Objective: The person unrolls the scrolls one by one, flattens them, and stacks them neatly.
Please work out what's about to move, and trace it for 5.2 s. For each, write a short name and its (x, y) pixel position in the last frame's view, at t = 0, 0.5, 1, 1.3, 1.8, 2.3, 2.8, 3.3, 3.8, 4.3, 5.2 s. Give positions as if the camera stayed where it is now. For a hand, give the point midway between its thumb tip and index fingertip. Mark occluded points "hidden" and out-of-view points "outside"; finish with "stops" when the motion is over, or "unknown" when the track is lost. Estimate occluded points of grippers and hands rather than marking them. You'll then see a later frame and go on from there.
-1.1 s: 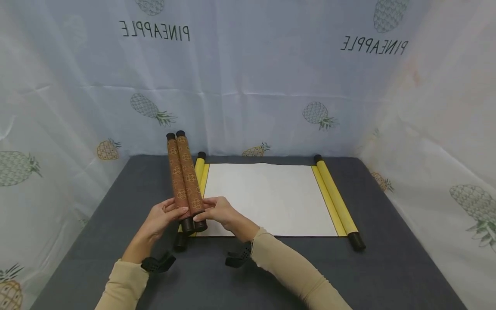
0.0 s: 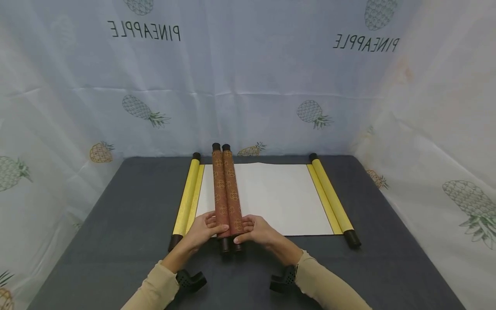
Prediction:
brown patterned scroll: (226, 195) (248, 198) (261, 199) (262, 200) (263, 201) (263, 201) (261, 201) (261, 201) (260, 201) stops
left hand: (222, 220) (245, 221) (259, 222) (260, 223) (261, 228) (259, 218) (259, 221) (258, 220) (254, 223) (250, 223) (244, 223)
right hand: (236, 233) (255, 236) (268, 236) (268, 235) (273, 235) (272, 219) (271, 216) (270, 217) (269, 218) (271, 220) (275, 224)

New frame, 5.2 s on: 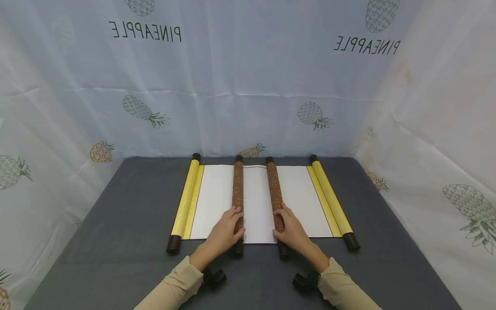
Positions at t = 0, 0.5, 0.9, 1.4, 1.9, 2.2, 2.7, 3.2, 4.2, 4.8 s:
left hand: (243, 225) (241, 225) (238, 225) (232, 225) (231, 225) (229, 225) (226, 222) (223, 222) (220, 221) (214, 220)
right hand: (274, 226) (277, 223) (279, 222) (280, 222) (281, 222) (283, 220) (285, 219) (286, 219) (288, 220) (291, 219)

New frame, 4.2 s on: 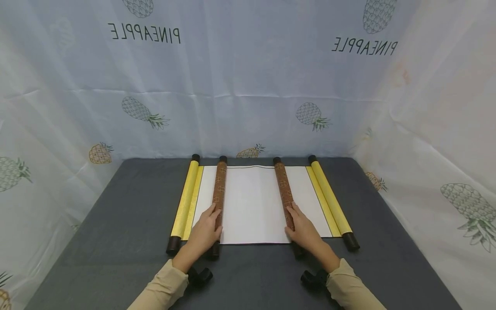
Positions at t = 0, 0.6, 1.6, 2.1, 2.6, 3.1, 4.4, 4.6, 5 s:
left hand: (220, 221) (213, 221) (213, 220) (211, 221) (209, 221) (209, 220) (205, 221) stops
right hand: (288, 220) (290, 220) (290, 219) (293, 219) (295, 218) (296, 218) (299, 218) (301, 217) (303, 218)

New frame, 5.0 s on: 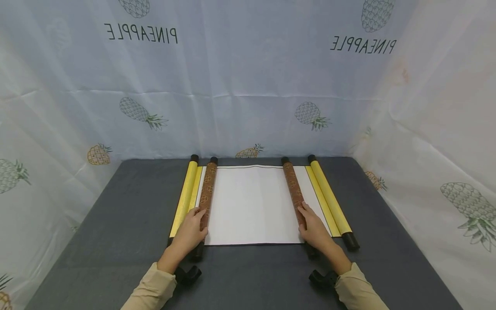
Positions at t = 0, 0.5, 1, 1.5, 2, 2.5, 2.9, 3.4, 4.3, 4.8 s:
right hand: (302, 218) (302, 220) (307, 220) (312, 219) (311, 219) (310, 219) (310, 220) (314, 219) (319, 220) (321, 219)

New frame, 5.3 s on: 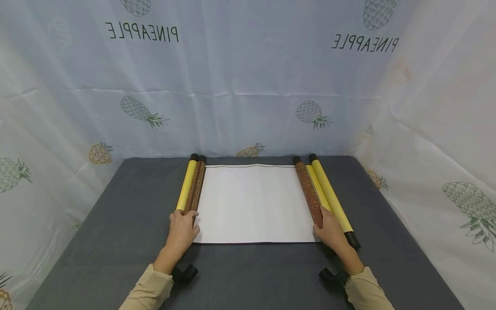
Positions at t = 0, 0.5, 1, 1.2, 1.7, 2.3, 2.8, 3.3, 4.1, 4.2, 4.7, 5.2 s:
left hand: (193, 223) (186, 214) (187, 219) (184, 217) (176, 214) (167, 214) (163, 215) (162, 214) (159, 215) stops

